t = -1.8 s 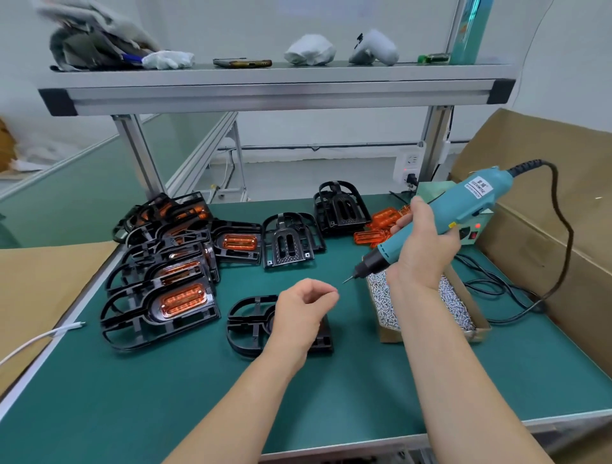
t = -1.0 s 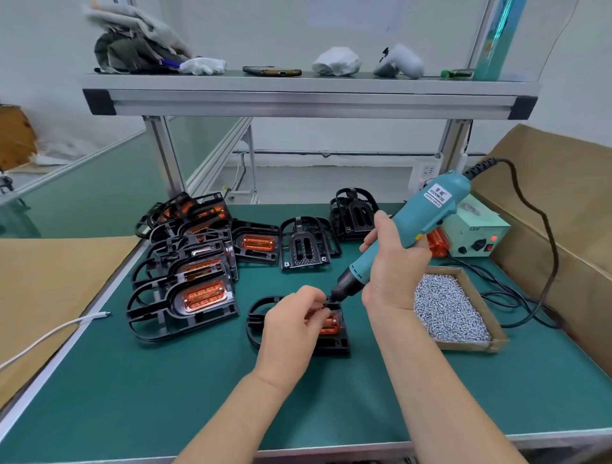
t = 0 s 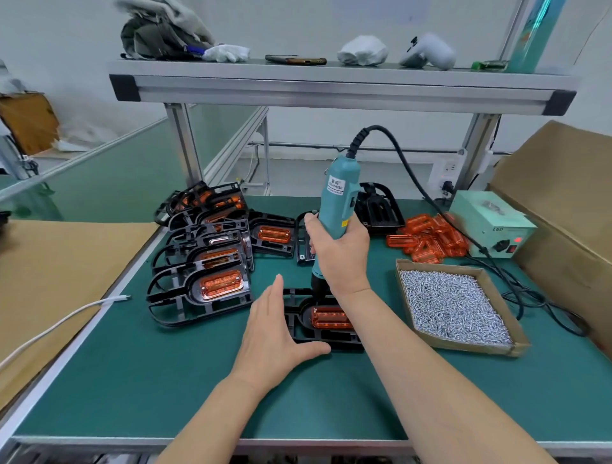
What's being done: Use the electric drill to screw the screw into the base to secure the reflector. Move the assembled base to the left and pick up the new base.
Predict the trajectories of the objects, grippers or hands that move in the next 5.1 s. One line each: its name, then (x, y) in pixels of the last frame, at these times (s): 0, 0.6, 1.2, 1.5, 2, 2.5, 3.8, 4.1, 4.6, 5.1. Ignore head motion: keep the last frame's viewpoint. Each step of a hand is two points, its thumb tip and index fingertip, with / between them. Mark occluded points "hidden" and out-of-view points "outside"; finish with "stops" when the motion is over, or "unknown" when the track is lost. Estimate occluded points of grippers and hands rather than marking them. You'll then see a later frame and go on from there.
teal electric screwdriver: (334, 220) (306, 225) (320, 234) (318, 243) (411, 204) (463, 268) (470, 291) (466, 286) stops
black base with orange reflector: (314, 320) (309, 321) (310, 321) (310, 321) (314, 319) (314, 318) (233, 295) (206, 297) (200, 306) (206, 324)
left hand: (331, 345)/(278, 270) (332, 344)/(275, 269) (332, 343)/(276, 269) (333, 345)/(277, 270) (334, 345)/(277, 269) (332, 344)/(278, 270) (269, 326)/(233, 258) (230, 328)/(207, 267) (252, 328)/(228, 287) (264, 320)/(249, 287)
right hand: (309, 215)/(319, 226) (286, 226)/(297, 232) (292, 229)/(302, 234) (290, 240)/(299, 246) (389, 183)/(393, 192) (472, 249)/(462, 257) (439, 299)/(455, 290) (379, 295)/(382, 279) (339, 309)/(337, 299) (333, 258)/(354, 251)

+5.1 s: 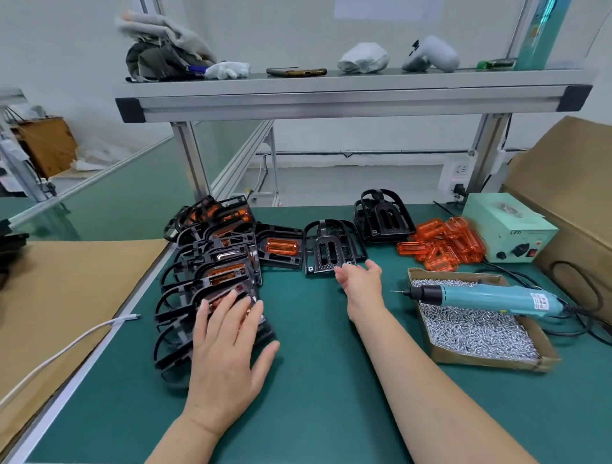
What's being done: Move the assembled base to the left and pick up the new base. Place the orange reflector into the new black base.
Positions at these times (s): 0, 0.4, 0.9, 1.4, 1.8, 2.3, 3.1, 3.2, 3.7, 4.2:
black plastic base: (329, 248) (329, 251) (335, 264) (327, 316) (332, 332) (341, 337) (350, 354) (351, 355) stops
orange reflector: hidden hidden hidden hidden hidden hidden (434, 260) (432, 260) (430, 255) (386, 249)
left hand: (273, 338)/(256, 303) (271, 339)/(260, 312) (269, 338)/(259, 316) (283, 333)/(278, 307) (323, 346)/(313, 328) (337, 353)/(323, 339) (346, 362)/(326, 351) (345, 362)/(324, 353) (342, 358)/(321, 354) (338, 354)/(318, 358)
right hand: (342, 269)/(364, 261) (345, 261)/(347, 257) (367, 289)/(364, 280) (387, 329)/(372, 316) (397, 360)/(376, 341) (416, 294)/(404, 285) (445, 259)/(439, 256) (442, 260)/(439, 257) (443, 248)/(438, 244) (404, 247)/(398, 242)

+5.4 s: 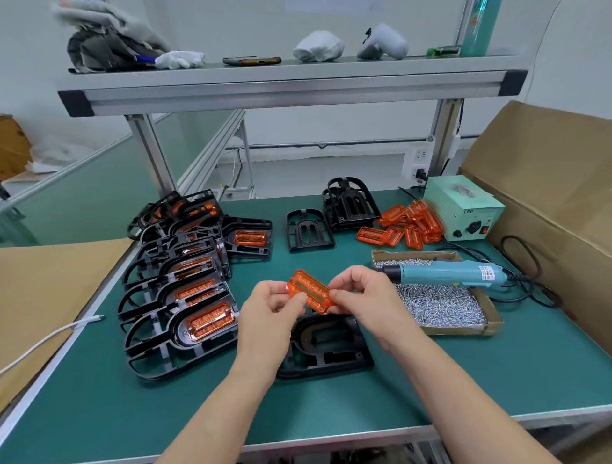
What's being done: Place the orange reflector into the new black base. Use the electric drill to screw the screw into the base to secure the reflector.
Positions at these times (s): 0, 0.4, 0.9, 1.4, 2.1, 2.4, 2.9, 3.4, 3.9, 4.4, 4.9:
teal electric screwdriver: (440, 274) (440, 274) (440, 274) (440, 274) (440, 274) (440, 261) (467, 222) (463, 228) (463, 239) (447, 250) (435, 258)
orange reflector: (311, 291) (315, 304) (331, 307) (335, 332) (342, 335) (349, 335) (336, 335) stops
small silver screw: hidden hidden hidden hidden hidden hidden hidden hidden (360, 297) (344, 305) (336, 307)
left hand: (301, 294)/(293, 287) (310, 280)/(319, 268) (338, 311)/(328, 300) (341, 336)/(330, 310) (339, 327)/(343, 328) (349, 318)/(350, 320) (416, 299)/(420, 295) (417, 292)/(424, 295) (361, 303)/(358, 297) (345, 311)/(342, 305) (337, 312)/(335, 307)
right hand: (331, 296)/(331, 291) (328, 278)/(321, 272) (344, 295)/(347, 295) (399, 269)/(398, 273) (431, 274)/(433, 273) (433, 248)/(425, 260) (455, 207)/(452, 215) (456, 201)/(448, 214) (440, 212)/(443, 219) (427, 219)/(427, 229) (419, 224)/(420, 234)

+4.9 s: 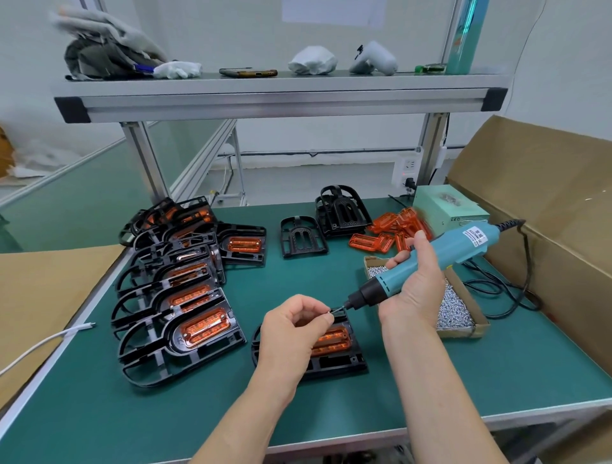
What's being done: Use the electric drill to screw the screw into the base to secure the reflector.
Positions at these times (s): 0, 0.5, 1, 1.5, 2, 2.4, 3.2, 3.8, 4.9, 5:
teal electric screwdriver: (427, 262) (423, 269) (429, 270) (429, 272) (430, 272) (428, 270) (422, 270) (386, 241) (353, 247) (353, 248)
small silver screw: (332, 312) (334, 319) (331, 321) (330, 322) (331, 322) (330, 323) (326, 322) (349, 328) hidden hidden
left hand: (332, 316)/(331, 312) (334, 325)/(333, 320) (332, 326)/(332, 320) (329, 327)/(329, 322) (330, 328)/(329, 322) (328, 327)/(330, 324) (335, 331)/(324, 282) (357, 357)/(333, 348) stops
right hand: (411, 231)/(411, 241) (404, 237)/(407, 246) (410, 240)/(411, 250) (410, 242)/(412, 252) (410, 242)/(413, 253) (408, 242)/(410, 251) (402, 242)/(408, 251) (357, 231)/(364, 244) (327, 247)/(342, 263) (327, 247)/(340, 261)

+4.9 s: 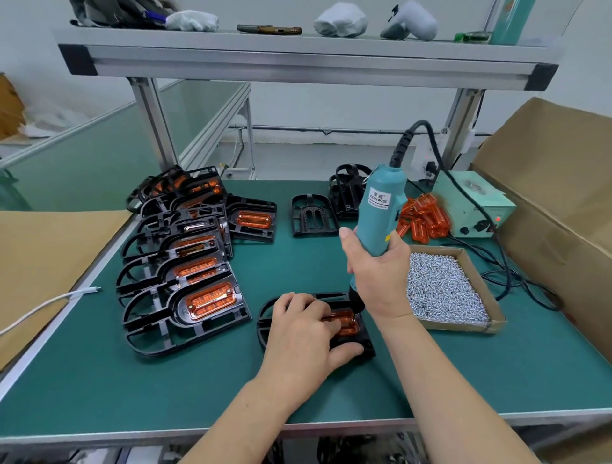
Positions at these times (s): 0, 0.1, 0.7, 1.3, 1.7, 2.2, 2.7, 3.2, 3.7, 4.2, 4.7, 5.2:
teal electric screwdriver: (375, 230) (374, 230) (488, 195) (536, 200) (528, 216) (521, 223) (488, 242) (476, 244) (441, 228) (342, 220) (323, 225) (316, 230)
orange reflector: (339, 323) (341, 322) (340, 326) (340, 329) (340, 329) (340, 329) (340, 329) (340, 329) (340, 329) (331, 329) stops
small silver screw: hidden hidden hidden hidden (405, 285) (384, 287) (350, 296) (349, 300) (325, 298) hidden hidden hidden
left hand: (365, 343)/(339, 333) (365, 343)/(339, 334) (378, 298)/(378, 294) (407, 284)/(411, 289) (398, 286)/(404, 285) (386, 292)/(378, 287) (353, 306)/(347, 297) (352, 310)/(343, 303) (316, 308)/(312, 277) (332, 363)/(281, 274) (331, 365)/(277, 273) (331, 364)/(276, 273)
right hand: (344, 227)/(357, 246) (344, 227)/(355, 243) (447, 182)/(455, 199) (499, 181)/(507, 199) (497, 192)/(502, 211) (492, 194)/(492, 210) (465, 207)/(465, 222) (451, 210)/(455, 223) (415, 200)/(421, 213) (313, 216)/(323, 235) (294, 223)/(306, 235) (284, 231)/(300, 243)

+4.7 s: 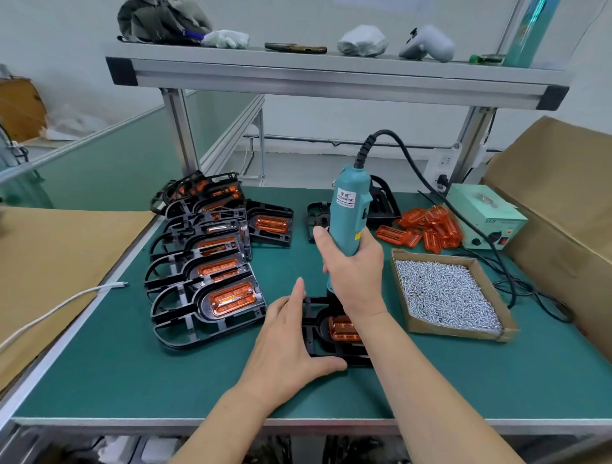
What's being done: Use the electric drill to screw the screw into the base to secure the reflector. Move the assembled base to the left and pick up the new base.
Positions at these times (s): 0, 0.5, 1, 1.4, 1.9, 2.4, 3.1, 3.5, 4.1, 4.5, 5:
teal electric screwdriver: (346, 230) (339, 234) (447, 222) (476, 285) (474, 287) (468, 281) (466, 273) (466, 274) (465, 274) (465, 274) (458, 278)
black plastic base: (326, 332) (326, 333) (335, 332) (339, 332) (268, 245) (296, 219) (283, 224) (288, 237) stops
orange reflector: (347, 328) (347, 330) (353, 330) (355, 330) (285, 241) (304, 217) hidden hidden (287, 238) (287, 238) hidden
black plastic base: (319, 219) (319, 219) (319, 219) (319, 219) (319, 219) (319, 219) (319, 219) (319, 219) (329, 218) (325, 216) (341, 203)
left hand: (349, 364)/(298, 275) (349, 363)/(297, 274) (351, 363)/(303, 275) (363, 367)/(350, 276) (299, 270)/(269, 206) (325, 227)/(289, 192) (303, 221)/(277, 193) (316, 223)/(290, 194) (333, 239)/(351, 229) (342, 230)/(339, 229) (318, 190)/(320, 195)
right hand: (318, 227)/(329, 239) (309, 234)/(323, 246) (428, 199)/(425, 212) (487, 267)/(467, 268) (484, 276)/(461, 275) (479, 272)/(455, 271) (473, 257)/(453, 259) (475, 258)/(459, 259) (474, 259)/(460, 260) (475, 259)/(461, 261) (453, 265)/(451, 270)

